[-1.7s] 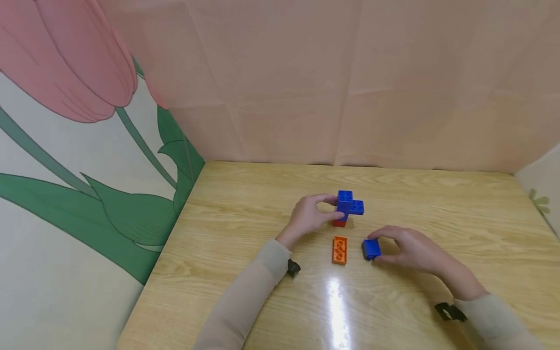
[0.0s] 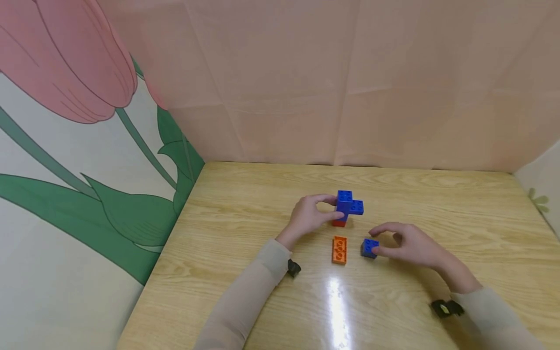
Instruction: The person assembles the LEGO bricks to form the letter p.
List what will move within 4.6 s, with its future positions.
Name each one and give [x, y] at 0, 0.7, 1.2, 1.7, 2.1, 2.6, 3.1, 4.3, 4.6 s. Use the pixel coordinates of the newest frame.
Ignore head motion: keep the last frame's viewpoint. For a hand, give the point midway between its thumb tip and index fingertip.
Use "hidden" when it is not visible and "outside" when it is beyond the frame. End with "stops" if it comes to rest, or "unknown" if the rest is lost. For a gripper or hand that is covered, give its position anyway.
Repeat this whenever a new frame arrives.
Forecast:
small blue square LEGO brick: [369, 248] [371, 246] [373, 225] [372, 203] [367, 199] stops
right hand: [382, 243] [381, 246] [384, 226] [385, 206] [381, 201] stops

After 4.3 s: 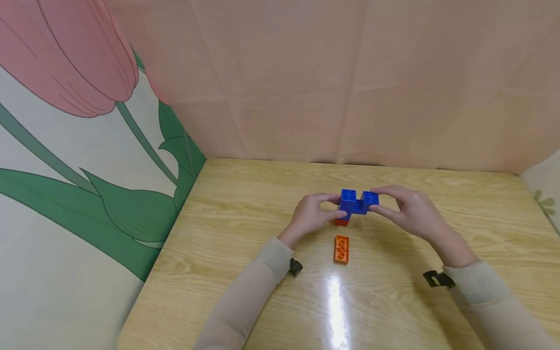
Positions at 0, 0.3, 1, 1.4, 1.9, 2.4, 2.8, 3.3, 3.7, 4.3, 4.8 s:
long orange LEGO brick: [341, 249] [341, 249] [341, 249] [341, 249] [342, 249] [343, 250] [356, 253] [362, 258] stops
right hand: [383, 201] [382, 201] [383, 218] [366, 239] [351, 249] [353, 252] [367, 255] [371, 259] [371, 246] [365, 244] [364, 245]

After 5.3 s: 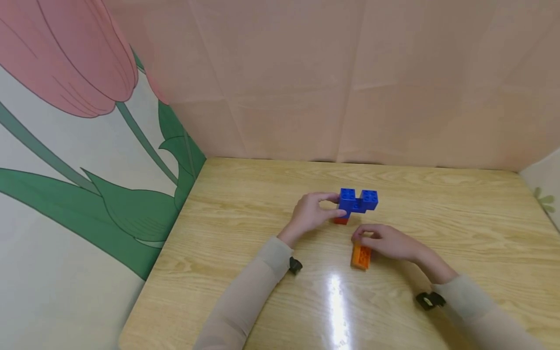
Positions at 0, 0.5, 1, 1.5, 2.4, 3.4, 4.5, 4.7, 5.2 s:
long orange LEGO brick: [361, 256] [357, 252] [357, 251] [356, 244] [355, 206] [356, 190] stops
blue and red LEGO assembly: [348, 206] [348, 205] [348, 206] [348, 205] [343, 217] [348, 207] stops
right hand: [365, 240] [373, 246] [372, 253] [372, 247] [373, 212] [373, 193] [366, 190] stops

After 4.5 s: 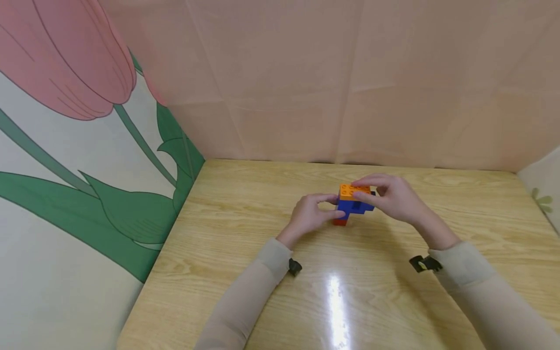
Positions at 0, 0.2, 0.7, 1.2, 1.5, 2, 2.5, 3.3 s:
right hand: [364, 191] [364, 191] [364, 192] [372, 190] [381, 196] stops

